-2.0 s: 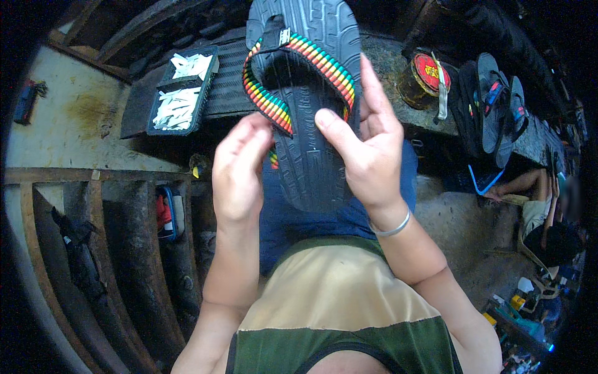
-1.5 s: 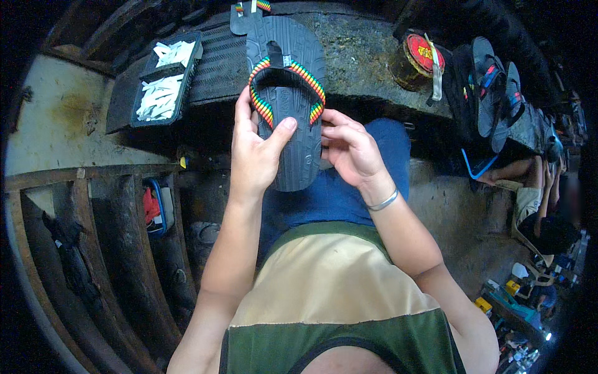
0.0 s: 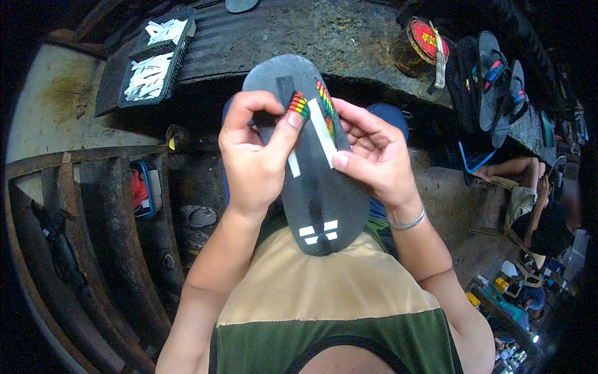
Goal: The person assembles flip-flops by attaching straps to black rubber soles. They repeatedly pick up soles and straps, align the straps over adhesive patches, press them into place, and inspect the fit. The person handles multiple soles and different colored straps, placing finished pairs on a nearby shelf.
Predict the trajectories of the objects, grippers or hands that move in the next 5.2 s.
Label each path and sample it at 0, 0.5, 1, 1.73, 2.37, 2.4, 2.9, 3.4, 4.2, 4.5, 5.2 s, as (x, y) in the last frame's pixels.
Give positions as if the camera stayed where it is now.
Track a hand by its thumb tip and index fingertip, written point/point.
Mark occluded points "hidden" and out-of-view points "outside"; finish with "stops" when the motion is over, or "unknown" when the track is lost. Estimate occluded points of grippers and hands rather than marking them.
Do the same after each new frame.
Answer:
black flip-flop with red-yellow-green strap: (311, 154) (314, 150) (332, 149) (316, 160) outside outside outside outside hidden hidden hidden
black flip-flop with red-yellow-green strap: (241, 5) (241, 5) (241, 5) (241, 5) (241, 5) (241, 5) (241, 5) outside (318, 118) (313, 143) (308, 205)
left hand: (293, 110)/(286, 110) (298, 116)/(287, 99) (295, 85)/(307, 63) (306, 119)/(305, 103) (316, 55)/(358, 19) (314, 23)/outside outside outside (257, 129)/(236, 76) (294, 159)/(308, 144) (297, 237)/(306, 234)
right hand: (340, 148)/(331, 100) (322, 138)/(308, 120) (331, 127)/(319, 125) (300, 125)/(295, 114) (409, 26)/outside (425, 21)/outside outside outside (370, 103)/(362, 79) (338, 158)/(338, 136) (305, 162)/(305, 152)

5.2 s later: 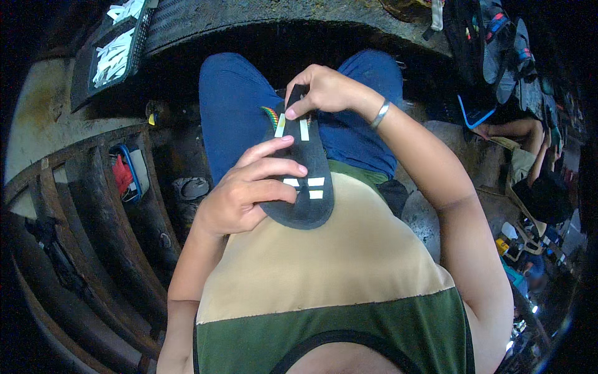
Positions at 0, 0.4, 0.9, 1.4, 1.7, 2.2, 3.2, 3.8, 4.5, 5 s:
black flip-flop with red-yellow-green strap: (297, 164) (296, 167) (289, 164) (295, 160) (291, 164) (296, 162) (269, 29) (267, 27) (233, 29) (248, 23)
left hand: (283, 200)/(293, 197) (266, 205)/(283, 207) (276, 201)/(289, 172) (280, 196)/(289, 156) (272, 201)/(299, 193) (279, 196)/(307, 204) (201, 21)/(198, 2) (231, 64)/(245, 40) (244, 35)/(199, 5) (248, 34)/outside
right hand: (288, 116)/(289, 106) (291, 125)/(294, 116) (295, 130)/(297, 114) (310, 178)/(317, 172) (313, 214)/(312, 209) (355, 163)/(342, 147) (275, 29)/outside (271, 16)/outside (283, 25)/(257, 5) (297, 41)/(274, 42)

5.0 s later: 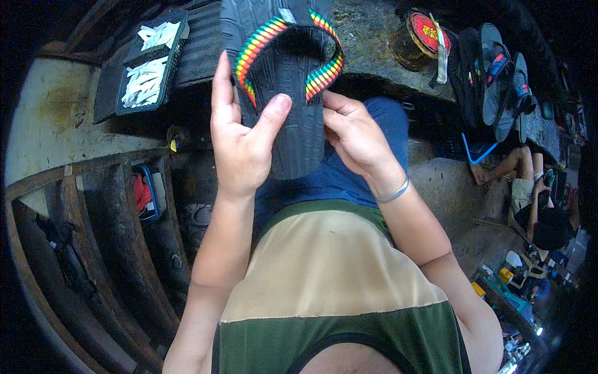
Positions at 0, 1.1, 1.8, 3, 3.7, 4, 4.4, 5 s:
black flip-flop with red-yellow-green strap: (282, 84) (324, 129) (326, 130) (322, 132) outside hidden hidden hidden
left hand: (284, 98)/(235, 51) (301, 92)/(290, 75) (303, 126)/(298, 92) (312, 102)/(309, 77) (128, 26)/(131, 4) unknown
right hand: (321, 99)/(300, 97) (332, 107)/(313, 100) (336, 119)/(317, 109) (311, 109)/(306, 112) (380, 47)/(385, 20) (503, 110)/(501, 91) unknown

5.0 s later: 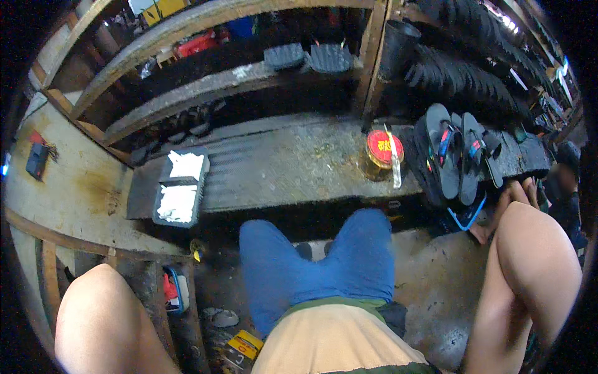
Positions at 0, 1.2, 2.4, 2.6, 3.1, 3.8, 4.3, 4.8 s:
black flip-flop with grey-white strap: hidden hidden hidden (193, 130) (193, 130) (193, 130) (200, 130) (243, 166)
dark plastic basket of white paper strips: (181, 188) (181, 188) (181, 188) (181, 188) (181, 188) (184, 186) (173, 185) (168, 191)
left hand: (343, 347)/(390, 272) outside/(376, 357) outside outside outside (172, 167)/(166, 159) (192, 203)/(197, 186) (226, 187)/(230, 179)
right hand: (431, 290)/(412, 176) (408, 340)/(383, 256) (389, 332)/(346, 256) (377, 335)/(331, 261) (379, 330)/(333, 263) (283, 175)/(278, 169) (211, 124)/(214, 127) (306, 193)/(299, 191)

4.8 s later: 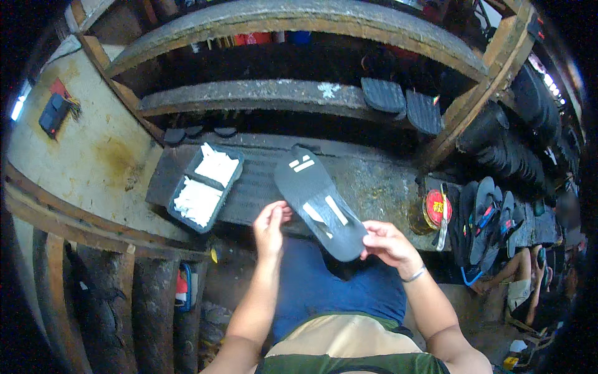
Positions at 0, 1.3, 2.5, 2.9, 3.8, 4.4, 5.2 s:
black flip-flop with grey-white strap: (320, 204) (370, 345) (351, 341) (356, 341) (360, 342) (353, 292) (346, 275)
left hand: (277, 206)/(282, 198) (336, 359)/(343, 354) (321, 363)/(335, 362) (331, 361)/(345, 335) (333, 359)/(348, 362) (314, 282)/(311, 282) (339, 283)/(306, 248)
right hand: (365, 239)/(354, 232) (369, 319)/(369, 315) (340, 310)/(346, 304) (347, 305)/(349, 299) (391, 355)/(383, 338) (352, 288)/(373, 250) (369, 276)/(355, 260)

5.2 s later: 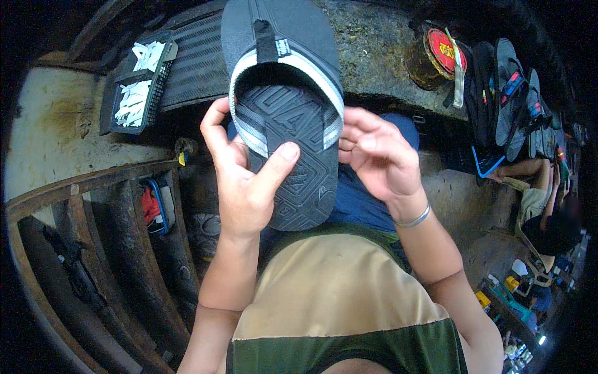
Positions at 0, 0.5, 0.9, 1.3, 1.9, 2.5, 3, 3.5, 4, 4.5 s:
black flip-flop with grey-white strap: (288, 117) (289, 103) (324, 165) (318, 165) (304, 164) (314, 176) (324, 179) (303, 180) hidden hidden
left hand: (295, 143)/(233, 97) (304, 152)/(222, 97) (272, 130)/(255, 97) (305, 136)/(289, 111) (290, 159)/(278, 132) (269, 153)/(270, 136) (290, 175)/(293, 166) (254, 137)/(224, 55) unknown
right hand: (351, 131)/(324, 108) (358, 135)/(338, 121) (337, 141)/(320, 108) (340, 172)/(335, 125) (322, 178)/(305, 149) (315, 181)/(309, 162) (311, 168)/(307, 160) (293, 194)/(291, 167) (383, 163)/(376, 149) (336, 177)/(333, 171)

